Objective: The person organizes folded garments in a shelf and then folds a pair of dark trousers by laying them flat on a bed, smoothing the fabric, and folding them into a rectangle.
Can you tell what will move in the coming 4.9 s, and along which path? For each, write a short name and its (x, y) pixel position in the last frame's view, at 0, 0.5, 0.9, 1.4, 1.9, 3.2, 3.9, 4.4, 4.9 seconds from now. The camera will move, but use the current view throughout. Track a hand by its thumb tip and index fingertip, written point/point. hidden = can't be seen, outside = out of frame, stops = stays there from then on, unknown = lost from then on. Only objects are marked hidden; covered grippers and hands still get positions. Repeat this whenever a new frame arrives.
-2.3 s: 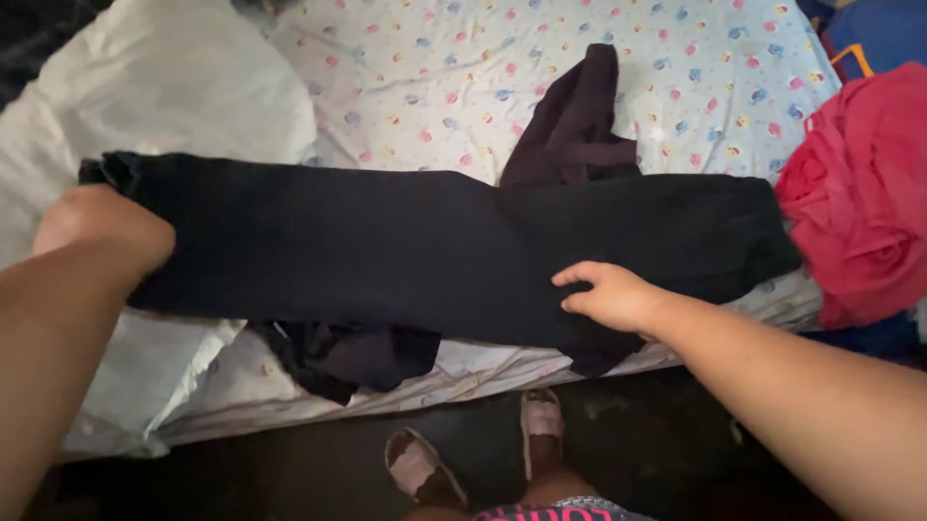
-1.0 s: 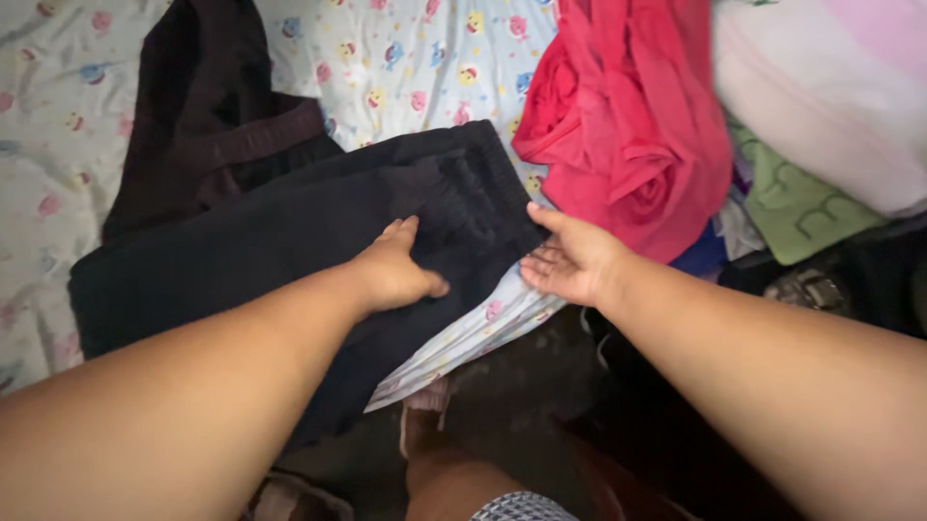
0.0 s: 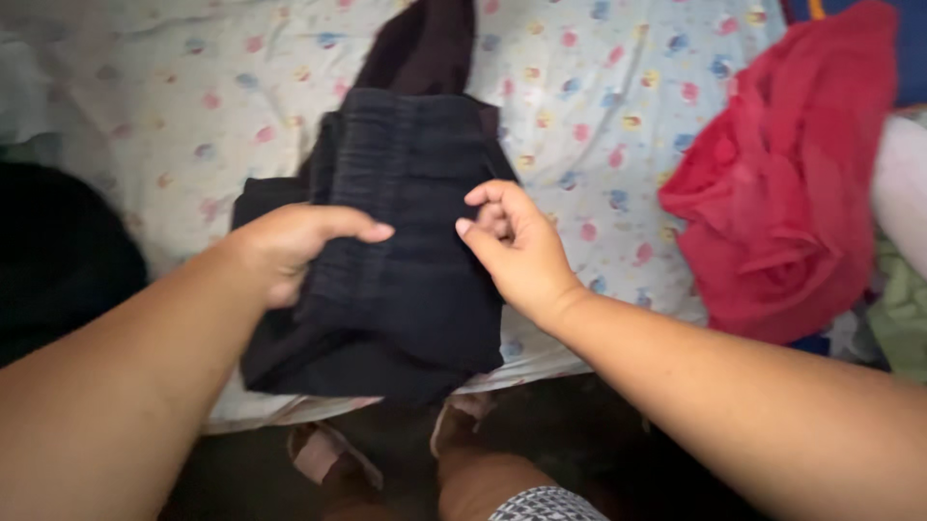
black trousers: (398, 246) (354, 267) (369, 95) (330, 172) (365, 285) (322, 226) (152, 193) outside hidden
left hand: (378, 235)/(397, 241) (386, 239)/(401, 226) (374, 107)/(368, 41) (307, 292)/(342, 213) (338, 374)/(381, 325) (254, 284)/(206, 285) (18, 277)/(75, 240) outside unknown
right hand: (463, 227)/(470, 210) (437, 41)/(442, 63) (336, 77)/(301, 110) (457, 232)/(456, 214) (400, 264)/(393, 285) (419, 232)/(423, 257) (325, 153)/(320, 155) outside unknown

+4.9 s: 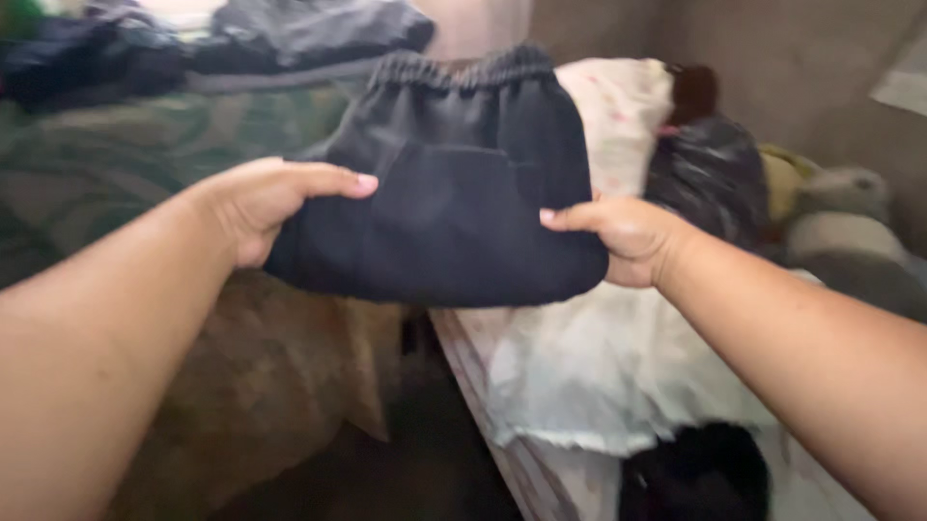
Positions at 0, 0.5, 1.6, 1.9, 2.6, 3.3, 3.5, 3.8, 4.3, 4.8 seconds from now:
black trousers: (442, 195) (327, 49) (361, 18) (408, 14) (601, 133) hidden hidden hidden hidden hidden
left hand: (364, 185)/(375, 200) (228, 24)/outside (256, 28)/(219, 43) (285, 9)/outside (713, 250)/(704, 236) outside outside outside outside outside
right hand: (543, 217)/(517, 205) outside/(387, 1) (463, 6)/(470, 27) (516, 7)/outside (758, 307)/(768, 288) outside outside outside outside outside

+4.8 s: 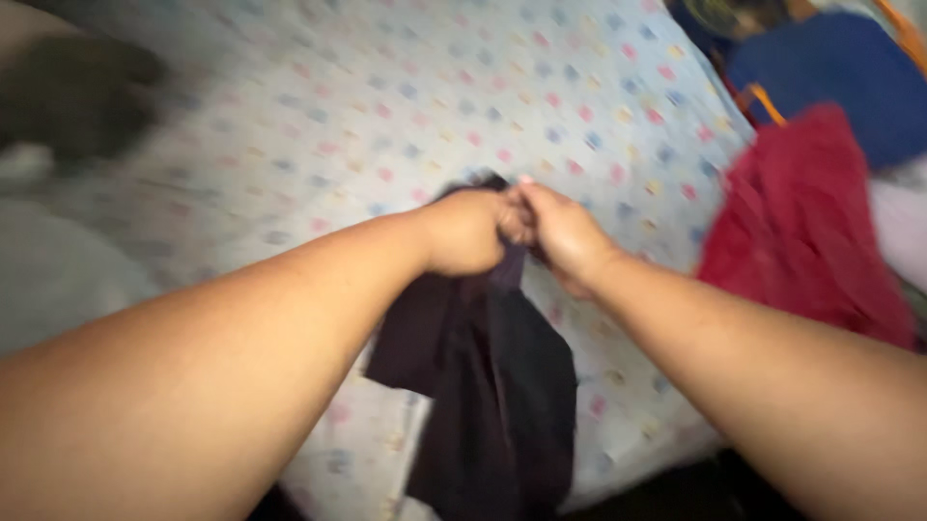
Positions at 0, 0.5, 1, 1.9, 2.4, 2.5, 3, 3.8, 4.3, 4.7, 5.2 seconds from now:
dark purple shorts: (485, 362) (469, 255) (472, 243) (544, 191) (624, 75) (572, 118) (523, 31) (590, 188) (533, 135) (458, 180) (443, 30)
left hand: (499, 249)/(531, 247) (436, 33)/(455, 22) (360, 148)/(348, 146) outside (596, 15)/(603, 67) outside outside outside (443, 96)/(434, 111) outside outside
right hand: (523, 184)/(493, 210) (463, 149)/(444, 116) (482, 85)/(461, 115) outside/(554, 29) outside outside (668, 26)/(631, 5) outside outside (509, 158)/outside (474, 54)/outside

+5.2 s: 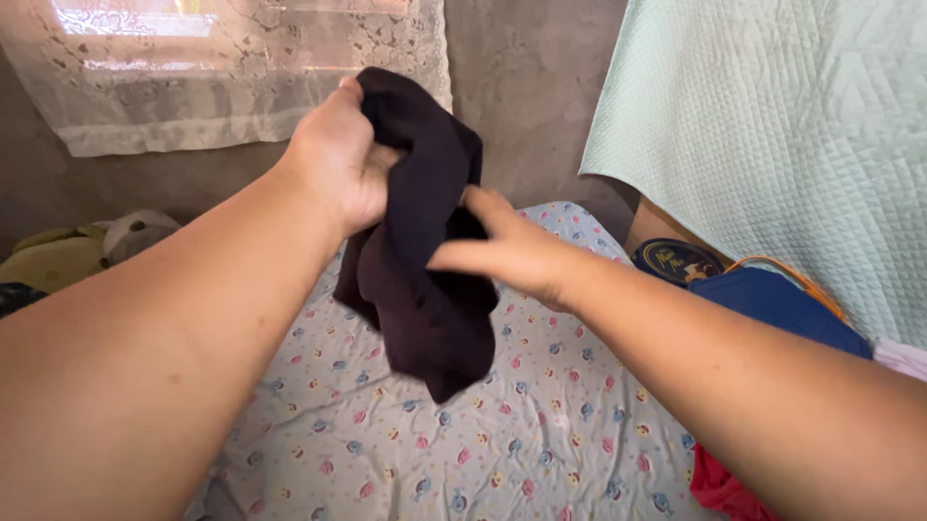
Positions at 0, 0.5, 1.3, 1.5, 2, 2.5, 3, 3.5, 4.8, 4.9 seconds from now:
dark purple shorts: (420, 246) (421, 282) (460, 268) (449, 254) (469, 327) (454, 301) (438, 287) (377, 332) (479, 357) (475, 355)
left hand: (350, 82)/(405, 94) (434, 176)/(418, 155) (305, 219)/(338, 195) (310, 190)/(341, 152) (305, 189)/(297, 206) (297, 203)/(283, 184) (286, 179)/(294, 167) (417, 187)/(429, 178) (439, 234)/(462, 220) (432, 233)/(457, 226)
right hand: (431, 258)/(426, 202) (516, 128)/(489, 141) (645, 144)/(657, 149) (633, 153)/(623, 127) (629, 172)/(620, 190) (629, 185)/(616, 142) (605, 186)/(597, 149) (483, 211)/(434, 311) (522, 224)/(494, 219) (529, 223)/(499, 218)

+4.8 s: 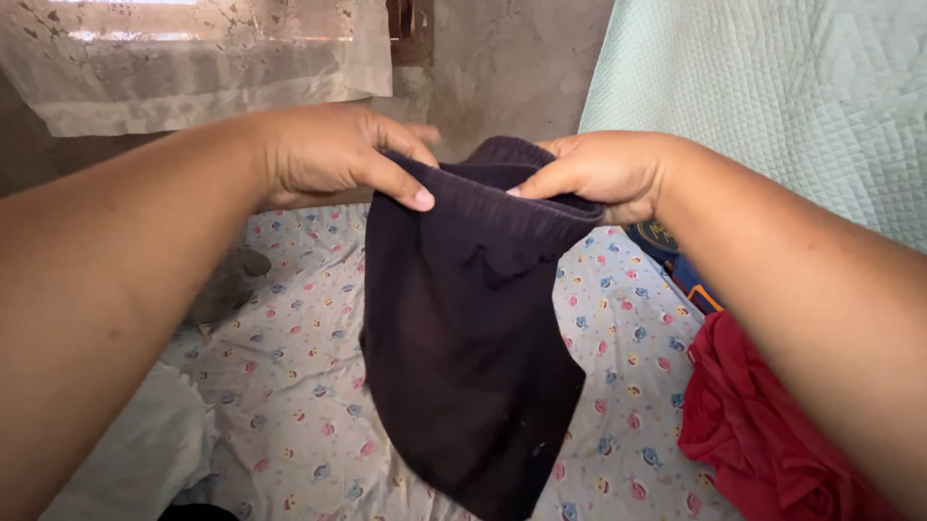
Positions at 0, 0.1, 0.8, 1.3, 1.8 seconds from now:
dark purple shorts: (471, 326) (467, 324) (423, 286) (447, 322) (417, 237)
left hand: (429, 202)/(453, 188) (422, 201)/(448, 194) (374, 166)/(377, 148) (349, 204)/(377, 200) (333, 168)/(326, 150)
right hand: (514, 192)/(485, 187) (521, 190)/(490, 186) (548, 187)/(513, 182) (534, 213)/(482, 186) (477, 171)/(476, 139)

